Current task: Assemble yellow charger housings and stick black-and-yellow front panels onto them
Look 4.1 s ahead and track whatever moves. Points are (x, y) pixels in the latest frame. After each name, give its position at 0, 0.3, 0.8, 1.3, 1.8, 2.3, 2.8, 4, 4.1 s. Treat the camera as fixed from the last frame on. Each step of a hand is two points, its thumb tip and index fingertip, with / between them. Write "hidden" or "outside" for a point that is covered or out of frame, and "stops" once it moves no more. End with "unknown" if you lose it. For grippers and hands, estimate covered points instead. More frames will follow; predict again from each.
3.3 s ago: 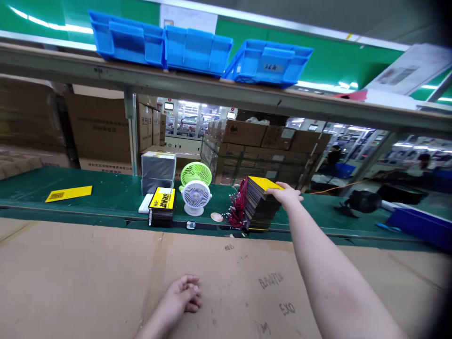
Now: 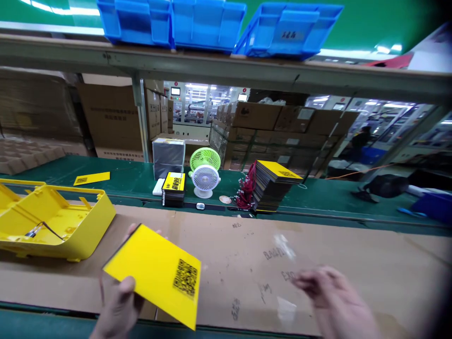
yellow charger housing: (62, 224) (62, 224) (62, 224) (48, 218) (108, 239) (193, 270) (208, 279) (217, 282) (216, 282)
yellow QR-code plate with wire: (157, 273) (151, 274) (142, 276) (245, 254) (263, 232) (221, 218) (209, 219) (212, 234) (213, 234)

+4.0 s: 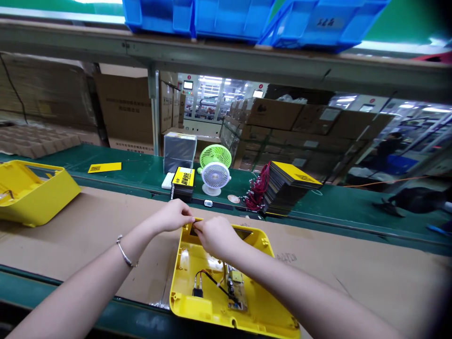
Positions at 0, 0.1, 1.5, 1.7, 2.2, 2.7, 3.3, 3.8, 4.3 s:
yellow charger housing: (227, 281) (227, 280) (222, 248) (222, 249) (222, 245) (223, 245) (222, 249) (210, 247) (210, 247)
black-and-yellow front panel: (184, 177) (184, 177) (184, 177) (184, 177) (184, 177) (186, 176) (189, 162) (212, 286) (237, 293)
white 3M backing paper: hidden hidden hidden hidden hidden hidden (189, 162) (211, 286) (236, 293)
left hand: (195, 219)/(194, 224) (191, 222)/(194, 223) (203, 207)/(199, 207) (201, 210)/(197, 208) (200, 206)/(196, 210) (190, 193)/(186, 177) (174, 170)/(169, 163) (224, 250)/(225, 221) (231, 260)/(266, 282)
right hand: (200, 231)/(201, 234) (203, 236)/(195, 234) (239, 216)/(237, 214) (242, 222)/(238, 213) (243, 212)/(240, 214) (242, 220)/(239, 214) (242, 219)/(237, 214) (235, 238)/(228, 232) (254, 237)/(255, 233)

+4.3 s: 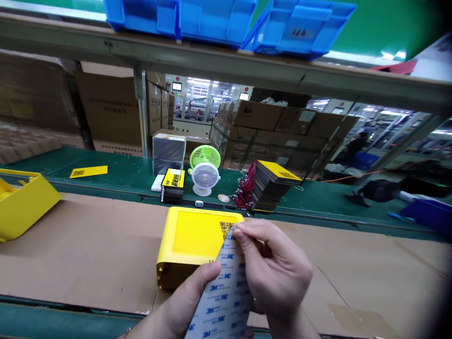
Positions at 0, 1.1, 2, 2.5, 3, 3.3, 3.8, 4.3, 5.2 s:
yellow charger housing: (198, 250) (198, 250) (198, 250) (198, 250) (198, 250) (198, 250) (212, 255) (211, 254) (208, 252)
black-and-yellow front panel: (222, 292) (218, 272) (167, 230) (172, 229) (183, 244) (244, 237) (213, 232) (217, 233) (208, 229)
white 3M backing paper: (222, 292) (220, 272) hidden hidden hidden hidden hidden hidden hidden
left hand: (218, 259)/(252, 277) (220, 255)/(240, 262) (144, 195)/(181, 188) (146, 195)/(190, 192) (155, 202)/(198, 196) (204, 253)/(167, 184) (203, 261)/(203, 215) (213, 270)/(209, 217) (214, 247)/(207, 212)
right hand: (240, 235)/(240, 230) (230, 239)/(230, 232) unknown

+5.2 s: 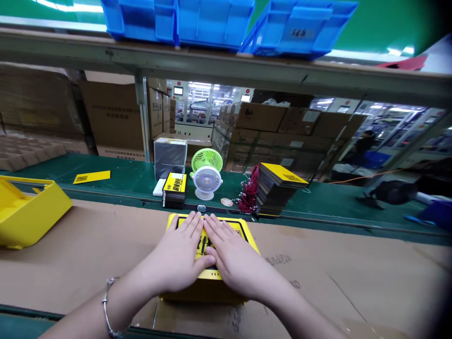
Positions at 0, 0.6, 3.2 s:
yellow charger housing: (30, 212) (30, 212) (200, 250)
left hand: (215, 258)/(208, 219) (213, 265)/(212, 222) (218, 301)/(217, 298)
right hand: (209, 246)/(203, 220) (211, 258)/(206, 226) (280, 181)/(282, 181)

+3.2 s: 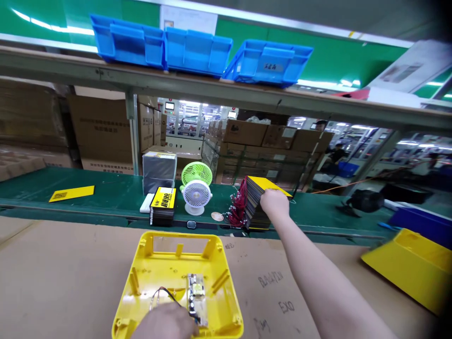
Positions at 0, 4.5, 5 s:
yellow charger housing: (180, 285) (195, 313) (195, 313)
yellow QR-code plate with wire: (269, 186) hidden (201, 245)

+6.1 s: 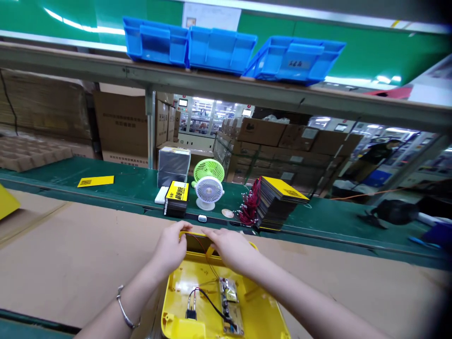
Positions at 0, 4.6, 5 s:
yellow charger housing: (215, 292) hidden (205, 255)

